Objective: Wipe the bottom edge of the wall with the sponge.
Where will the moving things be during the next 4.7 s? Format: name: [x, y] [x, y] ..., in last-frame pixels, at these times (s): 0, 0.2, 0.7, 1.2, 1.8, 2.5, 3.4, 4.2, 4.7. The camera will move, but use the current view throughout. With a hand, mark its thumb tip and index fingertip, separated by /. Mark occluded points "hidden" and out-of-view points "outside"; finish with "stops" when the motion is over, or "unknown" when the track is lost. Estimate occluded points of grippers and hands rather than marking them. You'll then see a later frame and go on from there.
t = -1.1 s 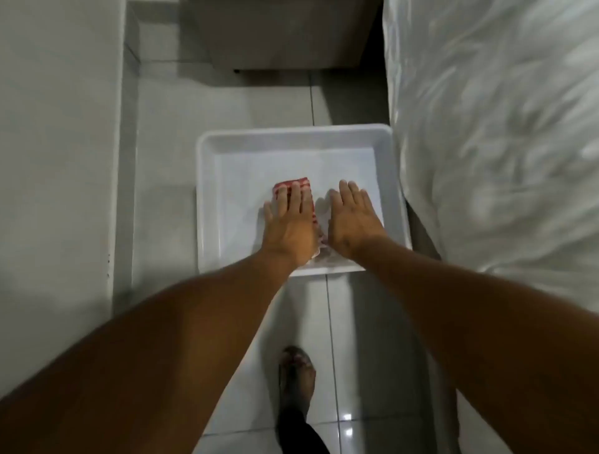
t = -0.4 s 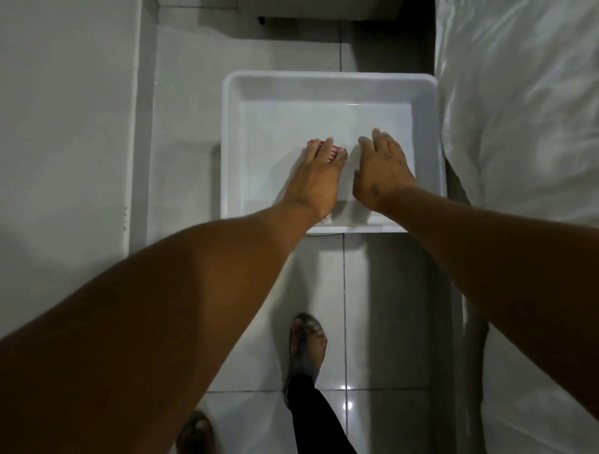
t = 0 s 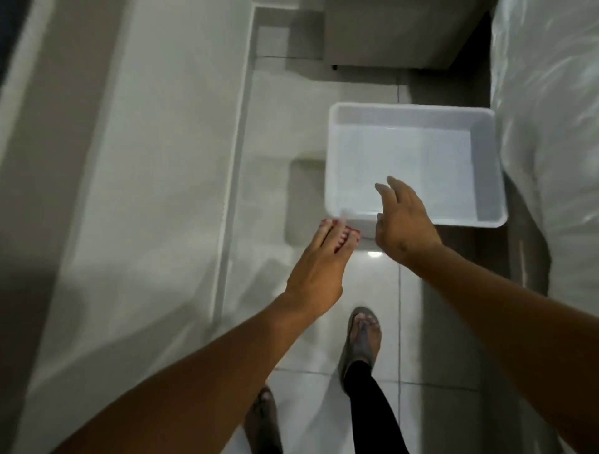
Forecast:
red and white striped sponge cloth: [339, 240] [266, 302] [235, 344] [232, 322] [237, 302] [233, 309] [239, 263] [238, 272] [242, 238]
left hand: [329, 274]/[354, 230] [260, 331]/[281, 293] [234, 362]/[244, 333] [245, 338]/[230, 318] [234, 307]/[233, 291] [234, 326]/[232, 306] [242, 281]/[237, 260] [241, 288]/[238, 267] [247, 252]/[241, 231]
right hand: [382, 218]/[381, 183] [311, 276]/[309, 247] [287, 340]/[284, 322] [266, 294]/[279, 263] [270, 288]/[278, 260] stops

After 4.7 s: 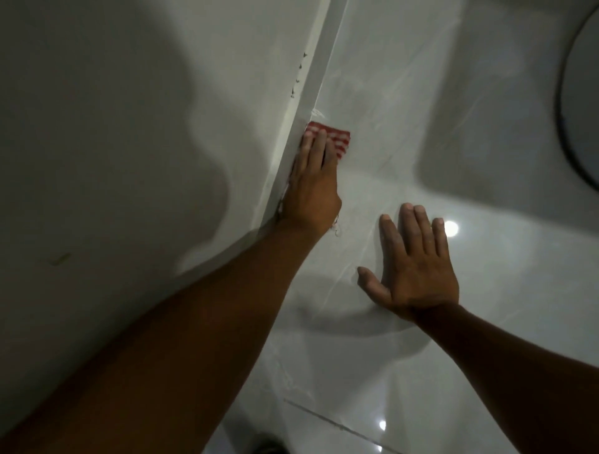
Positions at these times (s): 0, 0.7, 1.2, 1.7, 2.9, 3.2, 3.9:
red and white striped sponge cloth: [324, 151] [337, 107] [338, 99] [330, 139] [343, 107] [351, 56] [274, 294]
left hand: [327, 183]/[325, 135] [341, 145]/[347, 91] [342, 133]/[352, 82] [331, 171]/[344, 123] [335, 137]/[358, 92] [357, 88]/[358, 37] [277, 342]/[279, 285]

